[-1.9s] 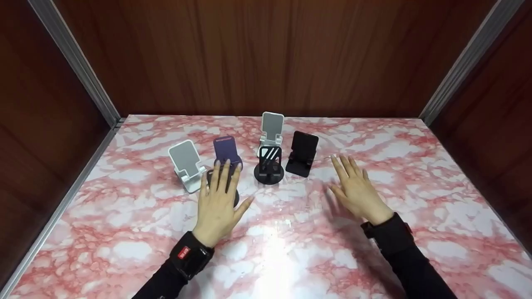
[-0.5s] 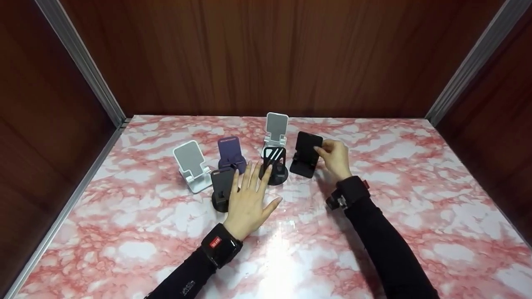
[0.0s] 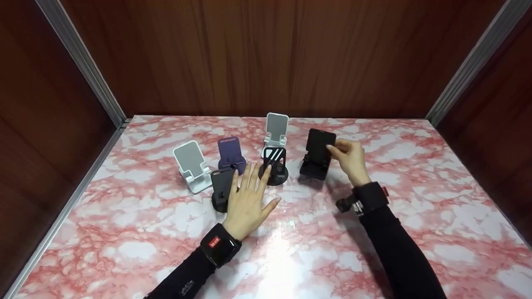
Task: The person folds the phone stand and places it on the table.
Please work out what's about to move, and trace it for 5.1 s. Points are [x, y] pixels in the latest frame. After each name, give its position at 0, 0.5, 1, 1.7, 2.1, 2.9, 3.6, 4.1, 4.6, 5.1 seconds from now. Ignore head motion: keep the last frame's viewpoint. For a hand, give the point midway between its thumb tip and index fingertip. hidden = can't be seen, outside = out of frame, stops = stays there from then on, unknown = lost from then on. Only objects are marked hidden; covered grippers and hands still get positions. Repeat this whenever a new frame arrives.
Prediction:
black rectangular phone stand: [318, 154] [317, 160] [310, 163] [300, 167] [295, 171] [297, 175] [297, 176] stops
left hand: [279, 180] [279, 179] [284, 179] [283, 180] [283, 180] [286, 183] stops
right hand: [331, 142] [331, 147] [324, 149] [315, 153] [309, 156] [304, 158] stops

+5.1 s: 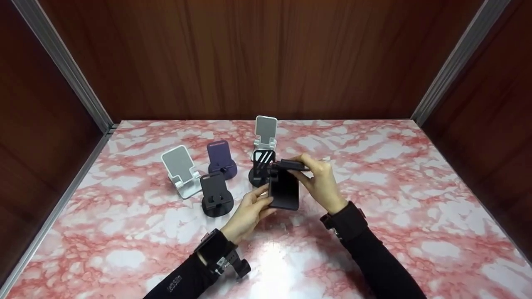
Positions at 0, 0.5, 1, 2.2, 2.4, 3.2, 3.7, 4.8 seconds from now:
black rectangular phone stand: [285, 182] [282, 182] [280, 183] [267, 171] [268, 171] [268, 171] [269, 170] [285, 165]
left hand: [276, 188] [275, 185] [273, 179] [260, 171] [262, 172] [261, 176] [263, 176] [258, 166]
right hand: [292, 164] [290, 172] [287, 171] [286, 165] [287, 168] [287, 171] [287, 173] [302, 170]

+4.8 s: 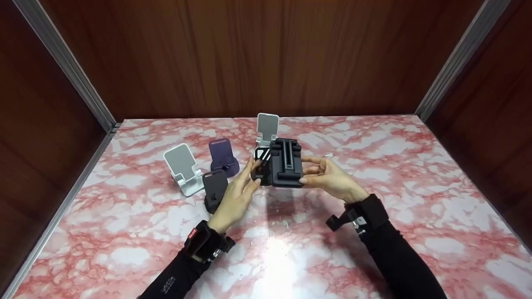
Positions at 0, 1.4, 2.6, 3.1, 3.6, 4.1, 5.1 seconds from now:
black rectangular phone stand: [287, 163] [324, 158] [323, 160] [323, 156] stops
right hand: [304, 167] [346, 156] [347, 160] [347, 155] [338, 148] [318, 152] [282, 153]

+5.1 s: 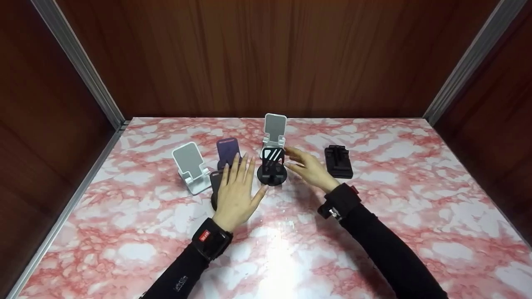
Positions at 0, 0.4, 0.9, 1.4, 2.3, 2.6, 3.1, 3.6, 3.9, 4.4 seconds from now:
black slotted phone stand with round base: [272, 167] [272, 166] [280, 165] [295, 161] [296, 169] stops
right hand: [289, 153] [284, 155] [293, 153] [311, 149] [315, 157] [311, 159] [313, 160] [314, 161] [313, 163] [311, 166]

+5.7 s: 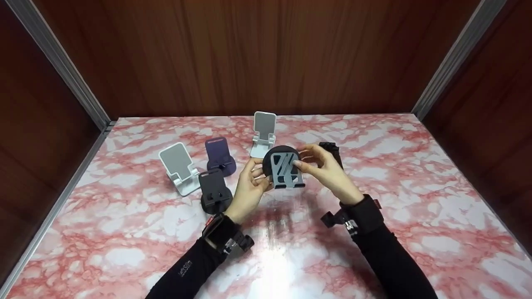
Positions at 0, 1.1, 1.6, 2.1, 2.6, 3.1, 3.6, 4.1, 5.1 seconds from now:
black slotted phone stand with round base: [283, 167] [283, 171] [283, 173] [283, 174] [282, 175] [282, 176] [281, 176] [283, 176] [304, 167]
right hand: [299, 154] [296, 161] [296, 163] [296, 165] [296, 165] [297, 166] [297, 165] [299, 163] [330, 153]

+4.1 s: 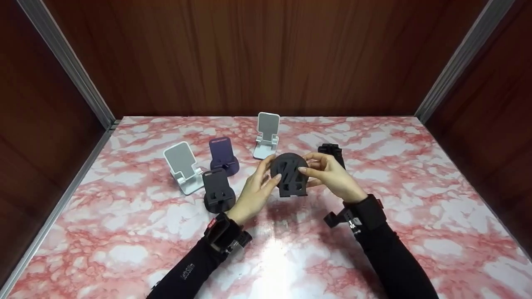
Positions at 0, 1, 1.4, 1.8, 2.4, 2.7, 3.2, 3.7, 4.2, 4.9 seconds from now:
black slotted phone stand with round base: [290, 174] [308, 167] [339, 159] [356, 158] stops
right hand: [303, 164] [333, 154] [359, 147] [376, 146] [374, 151] [373, 154] [369, 145] [351, 143] [329, 149] unknown

